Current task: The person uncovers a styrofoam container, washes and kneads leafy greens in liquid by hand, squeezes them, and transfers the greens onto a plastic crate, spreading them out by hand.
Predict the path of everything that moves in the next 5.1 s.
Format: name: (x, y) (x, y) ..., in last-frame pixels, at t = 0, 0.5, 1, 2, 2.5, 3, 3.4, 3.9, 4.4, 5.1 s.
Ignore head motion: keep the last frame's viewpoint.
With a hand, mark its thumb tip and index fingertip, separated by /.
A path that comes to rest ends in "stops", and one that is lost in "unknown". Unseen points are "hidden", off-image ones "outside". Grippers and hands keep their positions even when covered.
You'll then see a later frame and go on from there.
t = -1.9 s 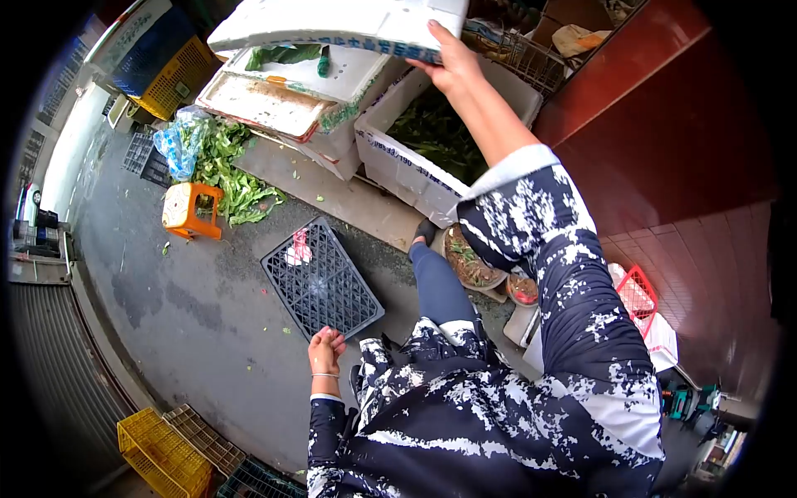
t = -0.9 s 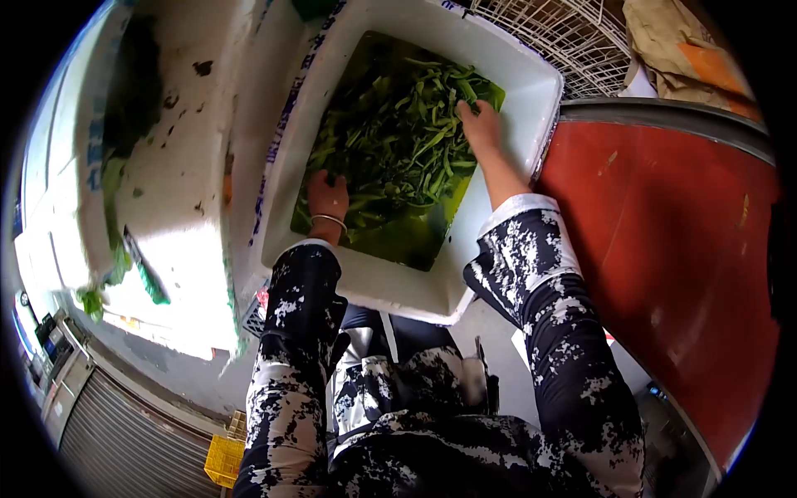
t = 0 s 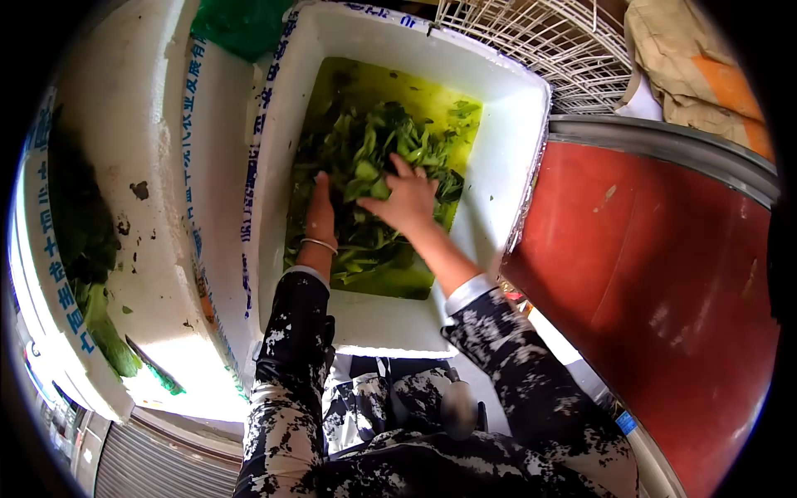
pile of chopped wet leafy greens: (374, 181) (357, 179) (337, 179) (357, 202) (358, 213) (335, 236) (351, 227) (370, 191) (382, 179) (378, 191)
left hand: (323, 172)/(324, 181) (356, 206)/(338, 178) (349, 212)/(334, 186) (353, 242)/(319, 204) (360, 263)/(338, 219) (334, 268)/(313, 231) (341, 298)/(325, 266) (361, 269)/(354, 254) (334, 151)/(311, 136) (381, 240)/(343, 195)
right hand: (365, 206)/(389, 177) (384, 102)/(385, 105) (371, 84)/(374, 84) (448, 251)/(456, 256) (493, 330)/(500, 330) (477, 309)/(483, 296) (431, 281)/(438, 264) (443, 213)/(452, 200) (414, 103)/(441, 91) (350, 232)/(359, 206)

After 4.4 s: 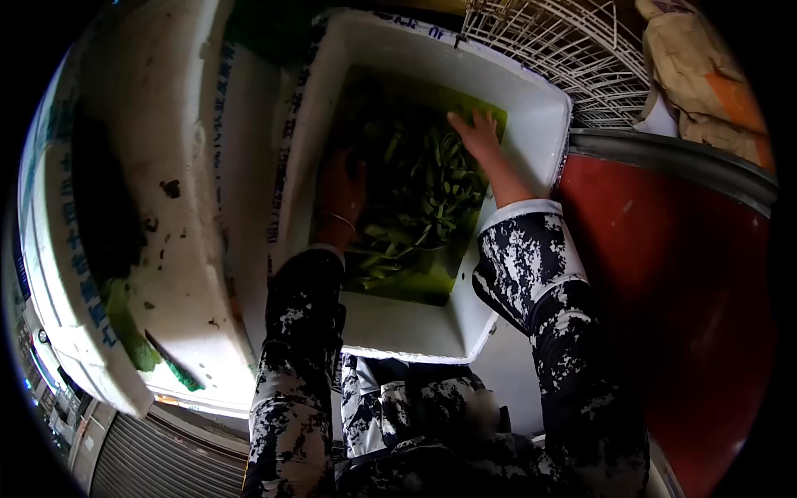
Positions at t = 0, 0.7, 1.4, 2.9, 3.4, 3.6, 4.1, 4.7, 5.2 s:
pile of chopped wet leafy greens: (411, 187) (407, 197) (406, 205) (400, 250) (395, 243) (398, 238) (393, 231) (383, 247) (399, 239)
left hand: (366, 157)/(342, 141) (409, 247)/(372, 201) (394, 149)/(361, 137) (389, 200)/(374, 191) (379, 216)/(349, 212) (371, 203)/(372, 204) (341, 236)/(348, 265) (321, 235)/(336, 244) (350, 204)/(359, 197)
right hand: (443, 112)/(469, 101) (380, 238)/(389, 213) (416, 119)/(433, 107) (414, 198)/(428, 180) (404, 188)/(415, 204) (413, 217)/(429, 224) (357, 237)/(375, 229) (356, 181)/(370, 170) (355, 253)/(371, 222)

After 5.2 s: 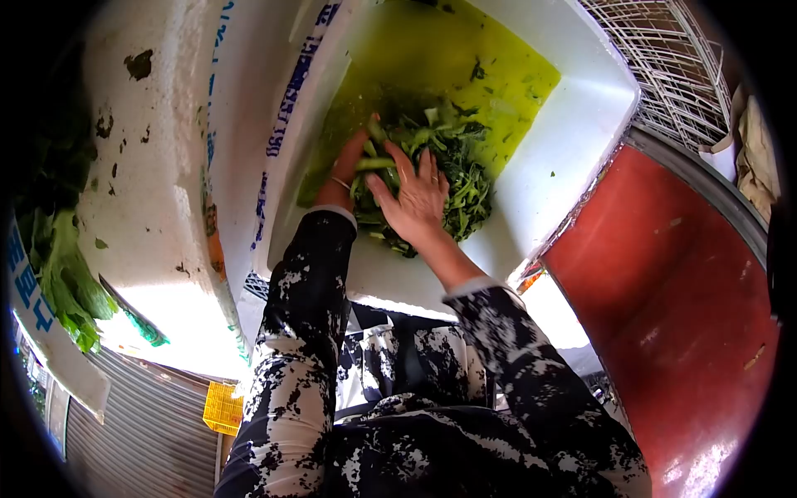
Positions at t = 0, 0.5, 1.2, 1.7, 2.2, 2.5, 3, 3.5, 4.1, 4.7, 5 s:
pile of chopped wet leafy greens: (421, 172) (404, 174) (412, 171) (409, 164) (411, 163) (418, 148) (417, 151) (424, 143) (409, 146) (419, 156) (410, 138)
left hand: (371, 120)/(378, 115) (361, 149)/(359, 139) (352, 137)/(353, 155) (348, 172)/(361, 181) (353, 171)/(392, 175) (356, 175)/(393, 180) (352, 159)/(378, 151) (343, 125)/(368, 115) (327, 139)/(334, 145) (332, 135)/(364, 126) (352, 125)/(371, 123)
right hand: (368, 179)/(391, 146) (404, 81)/(410, 78) (384, 114)/(394, 115) (465, 152)/(478, 159) (422, 192)/(446, 179) (356, 166)/(375, 128) (503, 101)/(516, 105) (361, 192)/(394, 150) (449, 25)/(479, 29) (350, 199)/(368, 155) (385, 93)/(403, 83)

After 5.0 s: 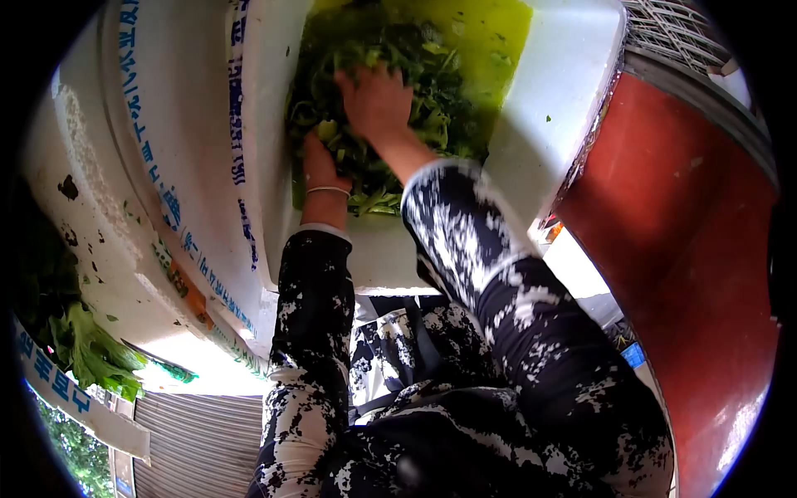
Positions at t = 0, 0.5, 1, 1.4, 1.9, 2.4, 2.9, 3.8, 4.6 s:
pile of chopped wet leafy greens: (380, 118) (376, 131) (385, 158) (383, 148) (378, 151) (390, 150) (372, 156) (370, 152) (394, 151)
left hand: (316, 122)/(338, 114) (325, 142)/(326, 142) (345, 180)/(337, 166) (322, 160)/(313, 157) (344, 128)/(332, 126) (305, 155)/(306, 154) (339, 171)/(326, 154) (331, 153)/(342, 149) (332, 155)/(370, 143)
right hand: (336, 82)/(355, 64) (381, 56)/(410, 38) (374, 239)/(391, 207) (362, 113)/(377, 95) (403, 132)/(399, 118) (323, 156)/(335, 142) (345, 80)/(364, 51) (361, 95)/(369, 78) (448, 158)/(464, 140)

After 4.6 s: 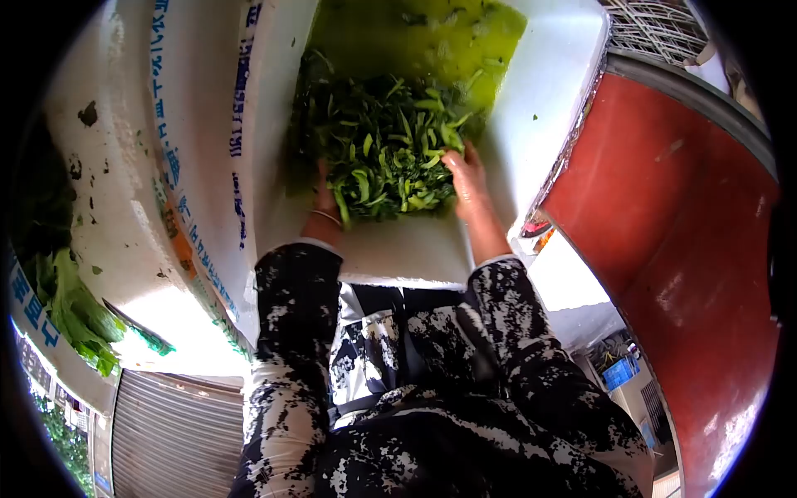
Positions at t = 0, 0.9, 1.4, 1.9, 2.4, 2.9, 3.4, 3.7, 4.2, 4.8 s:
pile of chopped wet leafy greens: (389, 147) (375, 116) (370, 123) (382, 121) (387, 114) (375, 94) (361, 101) (373, 120) (362, 123) (366, 121)
left hand: (329, 148)/(366, 139) (333, 131)/(313, 142) (309, 132)/(336, 122) (321, 140)/(345, 131) (310, 115)/(289, 122) (335, 119)/(333, 126) (321, 144)/(340, 134) (318, 164)/(344, 169) (317, 159)/(359, 157) (313, 158)/(338, 171)
right hand: (440, 153)/(457, 141) (375, 9)/outside (363, 104)/(388, 73) (337, 111)/(358, 93) (465, 81)/(482, 73) (368, 111)/(388, 96) (318, 83)/(330, 64) (379, 4)/outside (380, 164)/(392, 137) (384, 162)/(380, 153)

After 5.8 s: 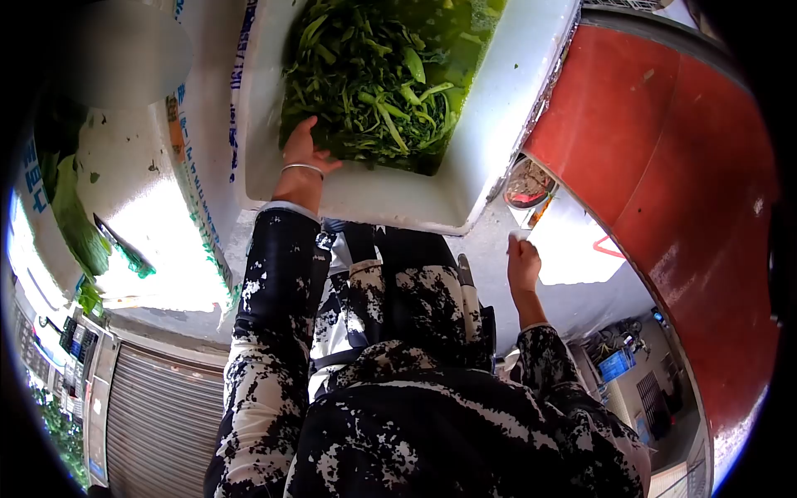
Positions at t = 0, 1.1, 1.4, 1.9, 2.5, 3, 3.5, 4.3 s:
pile of chopped wet leafy greens: (364, 90) (367, 74) (364, 70) (362, 74) (373, 77) (373, 90) (386, 90) (381, 103)
left hand: (315, 114)/(307, 130) (348, 74)/(297, 79) (355, 100)/(317, 92) (329, 58)/(299, 49) (364, 64)/(360, 68) (364, 102)/(315, 83) (359, 125)/(336, 111) (360, 122)/(329, 119)
right hand: (512, 239)/(511, 252) (432, 101)/(403, 115) (406, 108)/(434, 108) (337, 31)/(332, 11) (355, 42)/(372, 41) (324, 62)/(334, 36) (338, 74)/(340, 55) outside

